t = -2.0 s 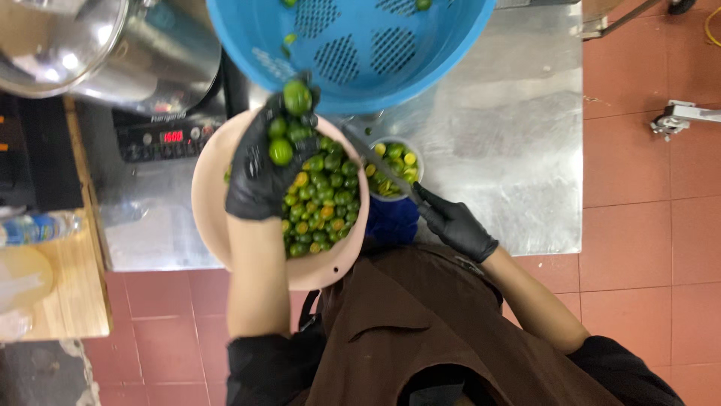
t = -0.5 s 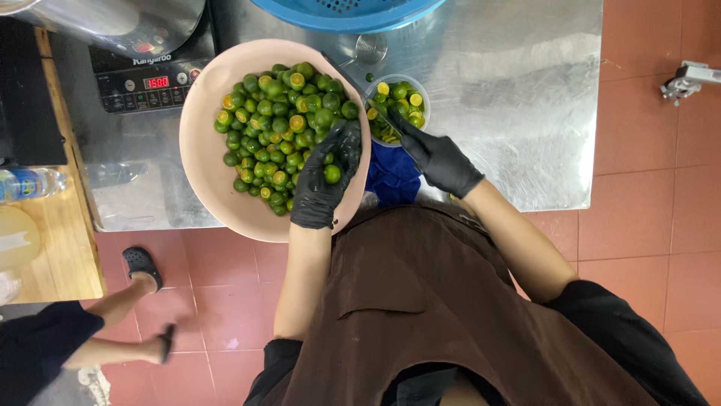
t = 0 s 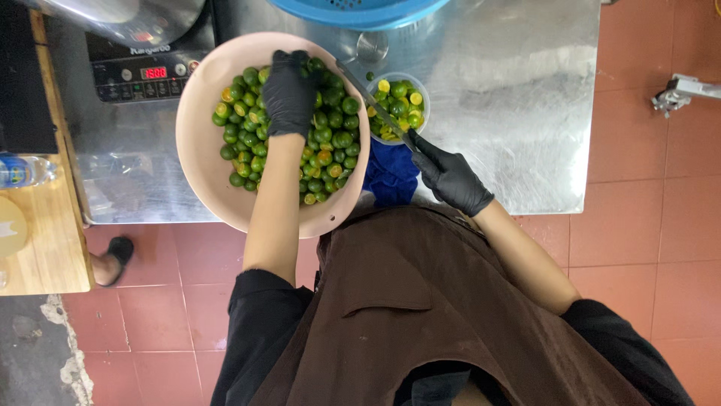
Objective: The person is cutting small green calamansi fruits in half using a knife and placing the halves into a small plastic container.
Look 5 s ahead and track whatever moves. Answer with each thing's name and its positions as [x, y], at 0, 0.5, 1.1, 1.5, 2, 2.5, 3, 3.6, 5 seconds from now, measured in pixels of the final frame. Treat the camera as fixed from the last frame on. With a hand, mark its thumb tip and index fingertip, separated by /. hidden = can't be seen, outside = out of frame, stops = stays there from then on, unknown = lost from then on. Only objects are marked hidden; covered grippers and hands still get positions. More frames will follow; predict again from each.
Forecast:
kitchen knife: [394, 126] [392, 137] [387, 132] [386, 131] [385, 139] [404, 125] [378, 148] [395, 132] [388, 128]
handful of green calamansi: [293, 81] [344, 128] [360, 129] [359, 132] [351, 131] [340, 146] [345, 134] [350, 135] hidden
left hand: [310, 65]/[298, 47] [349, 107]/[348, 91] [356, 113]/[361, 102] [361, 114]/[363, 107] [361, 119]/[359, 113] [329, 134]/[342, 118] [343, 124]/[344, 116] [336, 135]/[347, 119] [315, 0]/outside
right hand: [412, 157]/[407, 133] [413, 167]/[405, 138] [409, 172]/[409, 139] [406, 168]/[407, 136] [405, 173]/[404, 141] [418, 150]/[408, 131] [404, 183]/[396, 154] [408, 156]/[405, 164] [403, 155]/[405, 122]

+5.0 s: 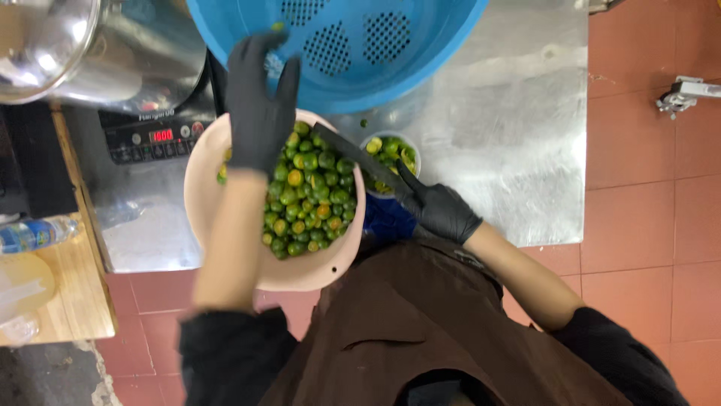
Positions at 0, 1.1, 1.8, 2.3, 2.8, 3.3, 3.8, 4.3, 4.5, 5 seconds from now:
kitchen knife: [381, 173] [381, 180] [407, 172] [408, 178] [397, 176] [386, 177] [403, 173] [401, 180] [385, 183] [383, 184]
handful of green calamansi: hidden outside [322, 170] [351, 176] [359, 178] [358, 179] [338, 186] [336, 191] [344, 187] [355, 187]
left hand: [296, 73]/[275, 47] outside [303, 140]/[330, 129] [345, 156]/[354, 145] [359, 154]/[362, 140] [353, 152]/[351, 144] [336, 174]/[337, 160] [316, 163]/[337, 150] [335, 165]/[343, 154] [350, 160]/[348, 151]
right hand: [398, 199]/[396, 164] [400, 206]/[400, 179] [423, 197]/[413, 178] [425, 203]/[412, 181] [416, 211]/[411, 176] [408, 212]/[407, 176] [409, 189]/[399, 171] [411, 196]/[399, 174] [412, 214]/[402, 182] [411, 219]/[404, 185]

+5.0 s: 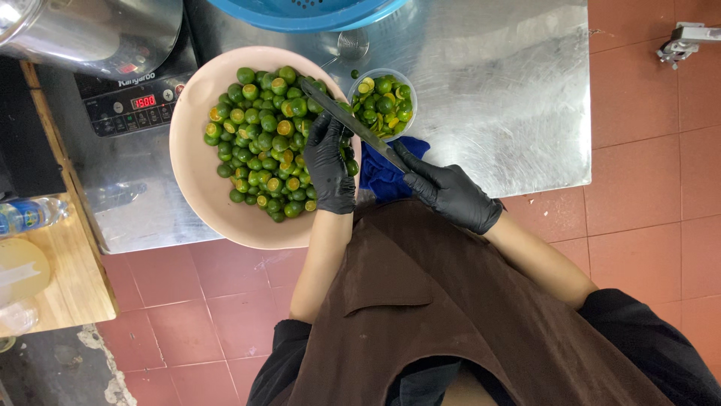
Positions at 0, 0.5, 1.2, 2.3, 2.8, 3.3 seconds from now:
kitchen knife: [375, 142] [396, 126] [372, 147] [391, 119] [357, 129] [382, 118]
handful of green calamansi: [346, 149] [309, 167] [348, 155] [345, 148] [350, 143] [335, 142]
left hand: [339, 119]/[337, 109] [291, 141]/[308, 123] [336, 127]/[343, 118] [330, 134]/[342, 120] [348, 133]/[346, 122] [332, 137]/[340, 124]
right hand: [405, 178]/[398, 144] [403, 150]/[392, 128] [402, 182]/[394, 147] [397, 136]/[390, 114] [386, 167]/[379, 132] [394, 133]/[385, 112]

